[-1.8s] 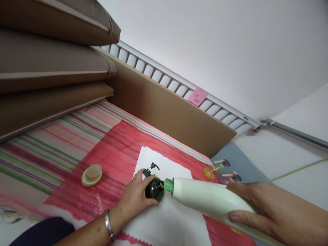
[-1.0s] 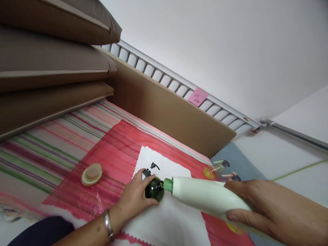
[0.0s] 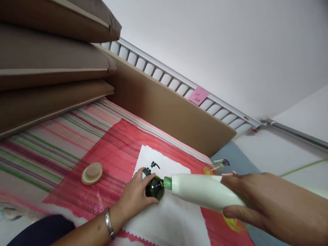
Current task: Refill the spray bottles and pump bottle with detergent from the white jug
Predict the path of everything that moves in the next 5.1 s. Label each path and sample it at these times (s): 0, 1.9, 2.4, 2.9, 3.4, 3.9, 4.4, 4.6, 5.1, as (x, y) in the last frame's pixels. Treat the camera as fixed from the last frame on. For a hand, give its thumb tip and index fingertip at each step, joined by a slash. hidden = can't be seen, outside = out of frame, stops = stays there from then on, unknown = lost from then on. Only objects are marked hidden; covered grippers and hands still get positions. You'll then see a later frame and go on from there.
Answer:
white detergent jug: (216, 195) (241, 177) (244, 175) (231, 212) (205, 179) (189, 168) (189, 171) stops
dark green pump bottle: (155, 189) (155, 189) (155, 189) (156, 189) (163, 195) (172, 200) stops
black pump head with tube: (151, 169) (150, 169) (151, 168) (147, 167) (147, 168) (150, 167) (168, 146) (183, 152) (183, 154)
left hand: (156, 202)/(156, 175) (156, 204)/(155, 175) (156, 203)/(155, 175) (154, 197)/(153, 174) (155, 193)/(151, 171) (157, 190)/(152, 170) (171, 165)/(169, 148) (187, 166)/(172, 137) (187, 164)/(179, 148)
right hand: (225, 204)/(232, 203) (222, 220)/(226, 225) (217, 221)/(224, 225) (247, 207)/(247, 214) (219, 185)/(216, 190) (193, 181)/(193, 181) (200, 189)/(199, 183) (215, 209)/(210, 201) (213, 243)/(205, 234)

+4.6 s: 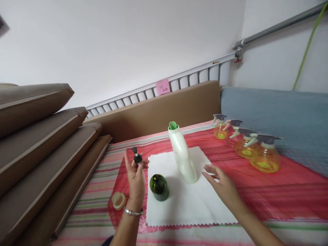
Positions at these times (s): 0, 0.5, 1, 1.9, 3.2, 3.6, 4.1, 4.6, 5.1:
black pump head with tube: (137, 156) (143, 156) (153, 170) (156, 177) (157, 175) (155, 174) (156, 173) (158, 173) (160, 175)
left hand: (142, 162)/(125, 153) (148, 159)/(140, 153) (156, 172)/(153, 167) (161, 187)/(155, 175) stops
right hand: (204, 173)/(205, 168) (221, 201)/(219, 197) (209, 206)/(207, 204) (153, 179)/(155, 177) (157, 180)/(158, 177) (155, 180)/(154, 176) (157, 183)/(155, 174) stops

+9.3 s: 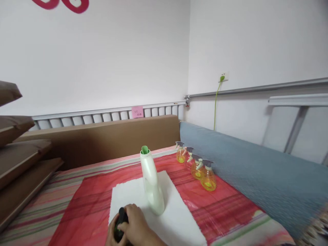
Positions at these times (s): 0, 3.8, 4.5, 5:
dark green pump bottle: (120, 234) (229, 200) stops
black pump head with tube: (122, 215) (229, 183) stops
left hand: (126, 226)/(120, 214) outside (113, 241)/outside unknown

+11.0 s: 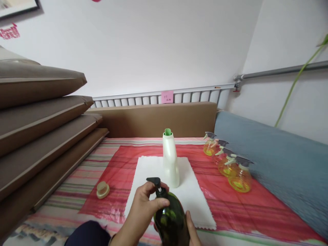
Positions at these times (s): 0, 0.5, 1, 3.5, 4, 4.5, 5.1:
white detergent jug: (170, 159) (170, 159) (170, 159) (151, 180) (158, 178) stops
dark green pump bottle: hidden (171, 220) (170, 219) (225, 193) (219, 180) (214, 167) (213, 162)
black pump head with tube: (156, 186) (156, 188) (154, 182) (138, 184) (144, 182) (145, 182) (146, 182)
left hand: (168, 200)/(165, 190) (169, 200)/(163, 177) (164, 192)/(159, 181) (138, 181)/(141, 178) (139, 176)/(143, 175) stops

